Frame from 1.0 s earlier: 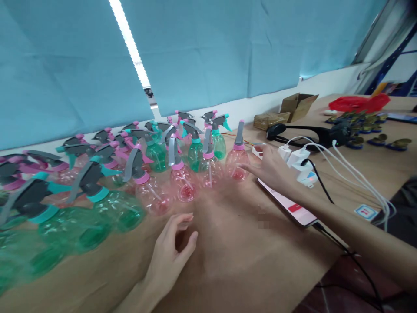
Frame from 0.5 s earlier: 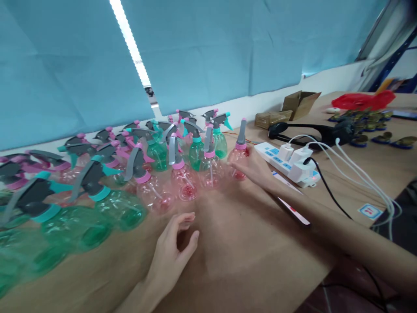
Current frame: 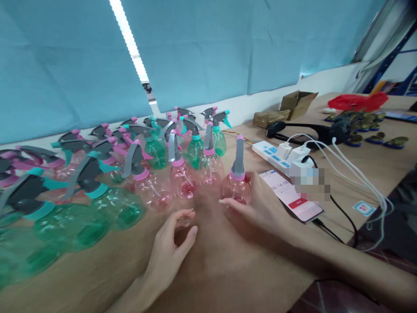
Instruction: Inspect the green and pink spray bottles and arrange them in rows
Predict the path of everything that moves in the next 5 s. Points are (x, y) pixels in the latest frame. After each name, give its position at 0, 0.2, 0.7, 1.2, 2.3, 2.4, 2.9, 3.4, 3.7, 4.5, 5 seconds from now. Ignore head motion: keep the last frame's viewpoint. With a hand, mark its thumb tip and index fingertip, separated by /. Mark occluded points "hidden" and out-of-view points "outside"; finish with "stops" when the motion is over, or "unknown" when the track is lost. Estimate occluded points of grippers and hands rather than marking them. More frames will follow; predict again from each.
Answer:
pink spray bottle with grey trigger head: (237, 179) (219, 198) (123, 257) (87, 269) (84, 275) (88, 272) (85, 276) (88, 273) stops
left hand: (192, 225)/(192, 216) (194, 230)/(191, 211) (140, 228)/(134, 200) (98, 243)/(109, 213) (98, 249)/(111, 235) (101, 249)/(112, 239) (98, 254)/(98, 250) (100, 253)/(101, 248) (100, 248)/(109, 242) (101, 252)/(107, 247) (100, 251)/(114, 230)
right hand: (227, 200)/(236, 178) (206, 228)/(219, 198) outside/(116, 260) (119, 308)/(130, 238) (168, 264)/(162, 233) (169, 263)/(162, 232) (171, 260)/(161, 233) stops

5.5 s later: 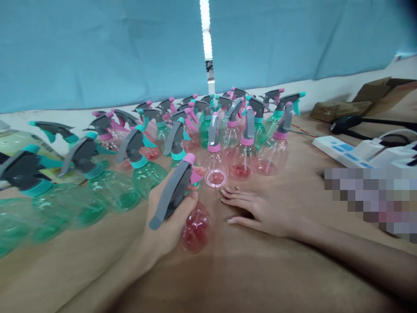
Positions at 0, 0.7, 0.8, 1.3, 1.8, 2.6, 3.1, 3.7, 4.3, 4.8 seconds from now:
left hand: (192, 192)/(197, 183) (196, 190)/(200, 191) (198, 190)/(202, 192) (197, 188)/(200, 194) (193, 192)/(196, 194) (193, 191)/(198, 188) (198, 192)/(196, 190) (196, 191)/(201, 189) (195, 190)/(199, 194) (195, 192)/(200, 189)

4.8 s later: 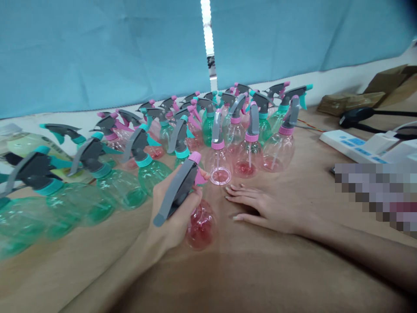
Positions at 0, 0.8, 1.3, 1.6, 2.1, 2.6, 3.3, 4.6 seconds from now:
pink spray bottle with grey trigger head: (194, 206) (194, 208) (194, 207) (194, 207) (194, 207) (194, 207) (263, 201) (316, 139)
left hand: (200, 189)/(205, 186) (201, 192)/(202, 179) (202, 191)/(201, 191) (200, 191)/(201, 193) (201, 191)/(203, 194) (203, 191)/(207, 180) (274, 182)/(272, 168) (285, 199)/(278, 181)

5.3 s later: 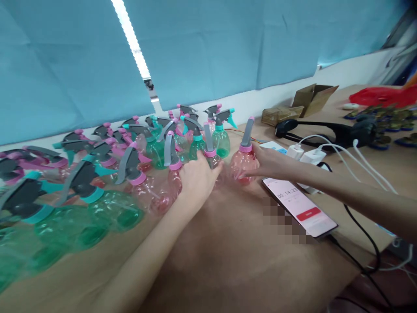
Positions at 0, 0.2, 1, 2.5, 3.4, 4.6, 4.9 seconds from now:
pink spray bottle with grey trigger head: (244, 158) (244, 157) (231, 168) stops
pink spray bottle with grey trigger head: (212, 162) (212, 162) (171, 190) stops
left hand: (220, 163)/(202, 161) (219, 166)/(203, 163) (184, 236)/(180, 214) outside outside (58, 287)/(83, 260) (67, 280)/(85, 258)
right hand: (243, 174)/(245, 150) (240, 173)/(243, 153) (237, 203)/(246, 166) outside outside (148, 312)/(139, 247) outside/(138, 251)

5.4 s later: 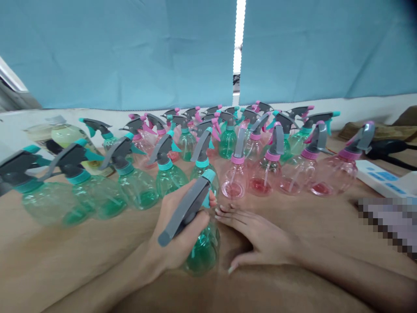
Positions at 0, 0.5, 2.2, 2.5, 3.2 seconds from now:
right hand: (233, 272)/(215, 217) (230, 262)/(214, 221) (228, 253)/(215, 222) (228, 252)/(216, 222) unknown

